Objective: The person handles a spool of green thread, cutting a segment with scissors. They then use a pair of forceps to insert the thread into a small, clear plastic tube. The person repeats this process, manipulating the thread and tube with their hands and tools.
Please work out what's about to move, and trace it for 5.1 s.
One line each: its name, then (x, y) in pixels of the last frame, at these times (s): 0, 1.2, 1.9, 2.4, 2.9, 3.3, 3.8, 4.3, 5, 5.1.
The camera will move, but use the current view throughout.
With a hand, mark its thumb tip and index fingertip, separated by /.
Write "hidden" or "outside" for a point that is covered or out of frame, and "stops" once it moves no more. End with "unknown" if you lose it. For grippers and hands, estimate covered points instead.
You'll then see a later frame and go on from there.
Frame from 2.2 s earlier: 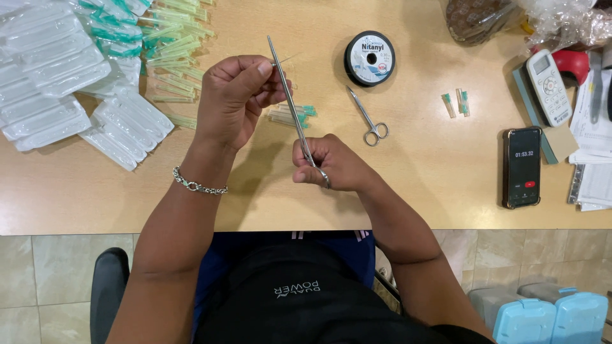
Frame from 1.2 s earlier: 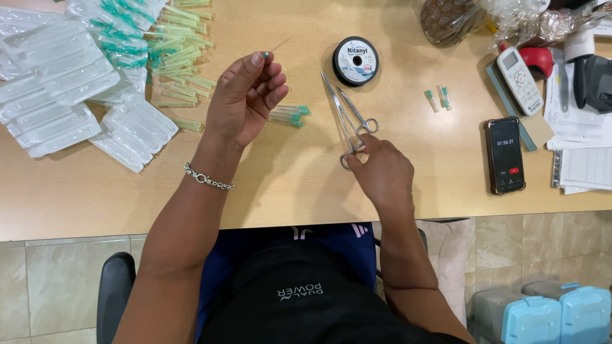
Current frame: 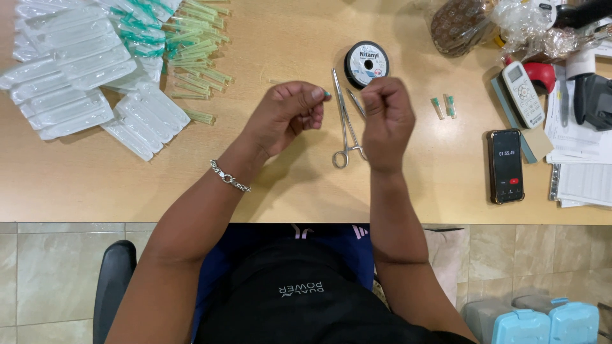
thin metal needle: hidden hidden hidden (335, 93) (335, 106) stops
left hand: (321, 91)/(324, 98) (119, 4)/outside (322, 98)/(320, 97) (332, 97)/(331, 93) (333, 110)/(330, 107) stops
right hand: (370, 87)/(367, 92) (408, 65)/(407, 65) (328, 97)/(337, 102) (338, 95)/(343, 98) (347, 87)/(340, 88) (343, 92)/(343, 95) (341, 94)/(342, 100) (337, 95)/(340, 100) stops

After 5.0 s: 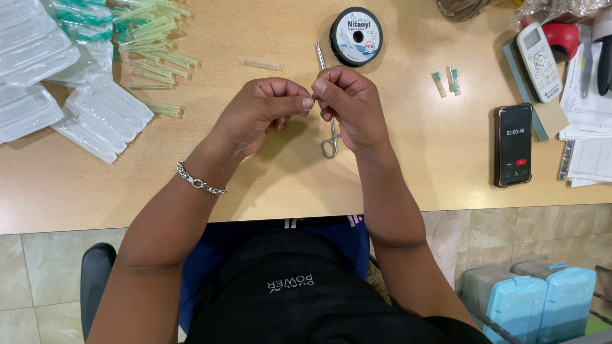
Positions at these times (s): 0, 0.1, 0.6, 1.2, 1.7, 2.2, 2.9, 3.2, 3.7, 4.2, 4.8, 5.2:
long steel forceps: (330, 103) (330, 103) (330, 103) (330, 103) (330, 103) (330, 103) (330, 103) (330, 103) (330, 103) (329, 114) (331, 137) (307, 117)
thin metal needle: (314, 98) (313, 99) (313, 98) (313, 98) (314, 98) (315, 99) (314, 100) (315, 100) (307, 94) (282, 70) (285, 69) (301, 85)
left hand: (312, 105)/(309, 100) (313, 104)/(309, 99) (313, 103)/(310, 99) (313, 103)/(310, 99) (314, 103)/(311, 99) (315, 104)/(311, 101) (314, 104)/(310, 107) (315, 104)/(311, 107) (305, 95)/(300, 96) (278, 66)/(274, 71) (282, 71)/(279, 73) (297, 88)/(296, 86)
right hand: (316, 82)/(319, 87) (315, 83)/(319, 88) (316, 83)/(319, 89) (315, 83)/(319, 89) (313, 84)/(317, 90) (316, 83)/(319, 88) (319, 82)/(323, 91) (321, 81)/(324, 90) (331, 84)/(318, 96) (341, 159)/(361, 129) (317, 208)/(329, 174) (347, 183)/(295, 174)

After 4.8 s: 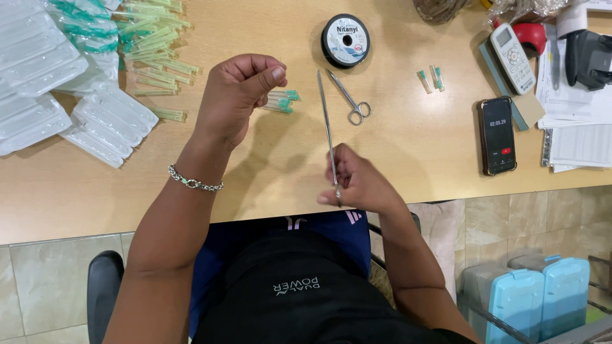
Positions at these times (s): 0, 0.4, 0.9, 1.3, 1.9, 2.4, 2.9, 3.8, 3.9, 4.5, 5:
long steel forceps: (329, 134) (307, 111) (307, 109) (308, 109) (309, 110) (306, 102) (287, 78) (294, 84) (293, 84) (296, 85) (299, 94)
thin metal needle: (286, 69) (301, 83) (304, 89) (302, 89) (302, 88) (294, 78) (263, 50) (282, 66) (282, 66) (285, 67) (260, 52)
left hand: (283, 70)/(280, 73) (297, 86)/(296, 85) (301, 94)/(301, 93) (299, 92)/(298, 92) (297, 91)/(297, 93) (290, 84)/(291, 85) (263, 61)/(265, 53) (281, 72)/(280, 69) (279, 72)/(279, 68) (281, 74)/(281, 69) (261, 60)/(259, 51)
right hand: (320, 201)/(330, 169) (349, 168)/(299, 167) (353, 162)/(304, 166) (346, 162)/(310, 168) (327, 167)/(320, 173) (342, 150)/(309, 163) (328, 124)/(292, 142) (338, 124)/(304, 149) (337, 128)/(306, 148) (341, 122)/(304, 148) (333, 152)/(329, 146)

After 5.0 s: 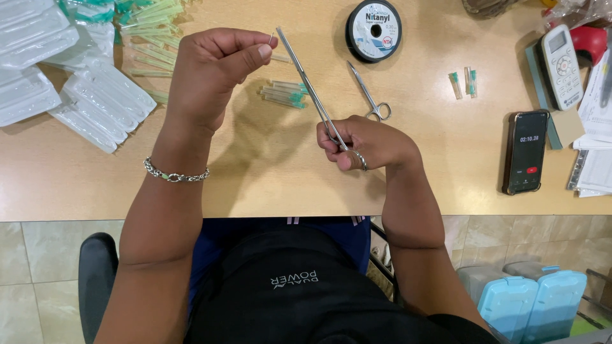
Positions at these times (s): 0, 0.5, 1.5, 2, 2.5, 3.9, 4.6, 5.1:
long steel forceps: (313, 94) (312, 99) (304, 98) (305, 100) (304, 100) (301, 101) (350, 117) (352, 121)
thin metal needle: (272, 40) (273, 48) (263, 48) (264, 49) (262, 49) (260, 50) (242, 27) (301, 85)
left hand: (272, 50)/(271, 38) (272, 58)/(271, 49) (259, 61)/(261, 49) (261, 62)/(260, 52) (260, 59)/(261, 51) (258, 60)/(257, 53) (238, 42)/(242, 25) (301, 88)/(299, 80)
right hand: (344, 165)/(340, 152) (335, 166)/(348, 150) (317, 163)/(342, 152) (319, 167)/(343, 152) (316, 167)/(340, 150) (312, 166)/(339, 153) (359, 165)/(377, 149) (340, 117)/(339, 111)

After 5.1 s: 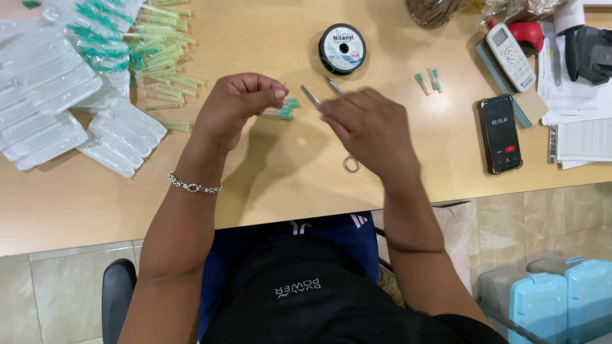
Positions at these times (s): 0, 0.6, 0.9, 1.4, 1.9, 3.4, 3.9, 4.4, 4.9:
thin metal needle: (286, 94) (294, 102) (296, 105) (279, 92) (285, 87) (301, 111) (295, 99) (279, 78) (291, 89)
left hand: (286, 95)/(284, 91) (293, 109)/(292, 107) (298, 111)/(296, 109) (277, 85)/(278, 79) (284, 94)/(285, 79) (300, 120)/(305, 108) (291, 109)/(300, 96) (281, 86)/(281, 68) (287, 97)/(295, 85)
right hand: (322, 114)/(321, 110) (302, 80)/(299, 88) (299, 81)/(295, 88) (291, 92)/(290, 89) (291, 97)/(287, 91) (310, 81)/(308, 80) (306, 88)/(303, 86) (294, 95)/(291, 94) (299, 86)/(299, 88)

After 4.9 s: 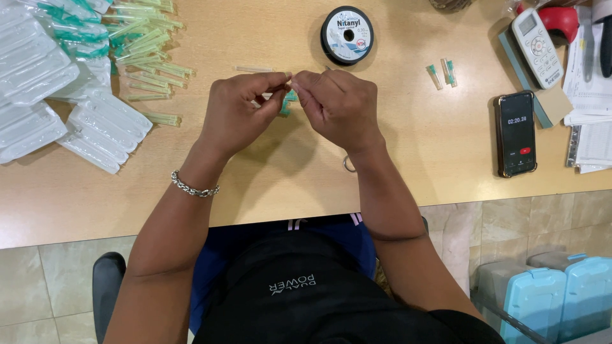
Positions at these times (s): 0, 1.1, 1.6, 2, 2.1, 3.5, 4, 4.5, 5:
thin metal needle: (288, 83) (280, 78) (276, 72) (273, 70) (272, 68) (289, 115) (289, 105) (291, 100) (298, 95)
left hand: (283, 91)/(292, 78) (286, 92)/(287, 78) (282, 85)/(284, 70) (281, 84)/(281, 69) (281, 83)/(281, 67) (285, 117)/(279, 90) (290, 108)/(276, 74) (288, 100)/(277, 68) (290, 97)/(276, 71)
right hand: (296, 82)/(296, 83) (305, 80)/(304, 85) (291, 85)/(291, 87) (290, 83)/(288, 86) (292, 88)/(286, 83) (294, 115)/(285, 109) (293, 105)/(294, 104) (294, 98)/(295, 98) (286, 113)/(268, 69)

